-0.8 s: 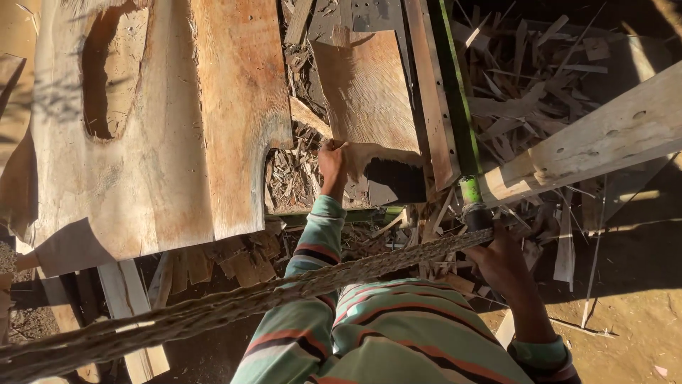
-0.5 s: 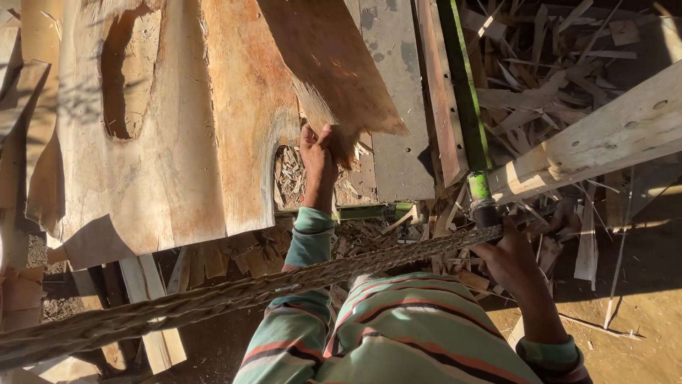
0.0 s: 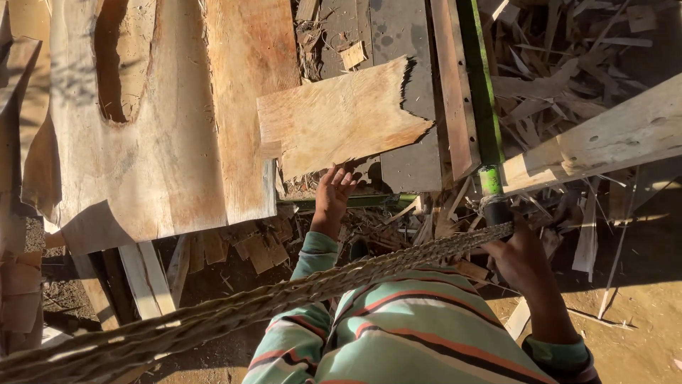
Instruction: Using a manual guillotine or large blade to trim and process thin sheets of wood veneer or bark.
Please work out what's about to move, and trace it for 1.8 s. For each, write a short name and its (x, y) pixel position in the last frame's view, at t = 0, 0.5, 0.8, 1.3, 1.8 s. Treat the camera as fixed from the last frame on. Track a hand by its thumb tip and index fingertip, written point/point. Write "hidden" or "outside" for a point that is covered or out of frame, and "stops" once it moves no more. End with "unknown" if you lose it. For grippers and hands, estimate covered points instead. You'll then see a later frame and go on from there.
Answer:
small wood veneer sheet: (343, 117) (355, 100) (363, 90) stops
green guillotine blade lever: (469, 94) (463, 87) (461, 88) (468, 80) (463, 97)
left hand: (332, 168)/(334, 165) (347, 132)/(353, 134) (357, 121)/(361, 126) (430, 136)/(433, 125) (513, 235)/(484, 226)
right hand: (485, 244)/(498, 219) (482, 240)/(488, 218) (480, 241)/(495, 215) (481, 233)/(495, 213) (465, 245)/(472, 227)

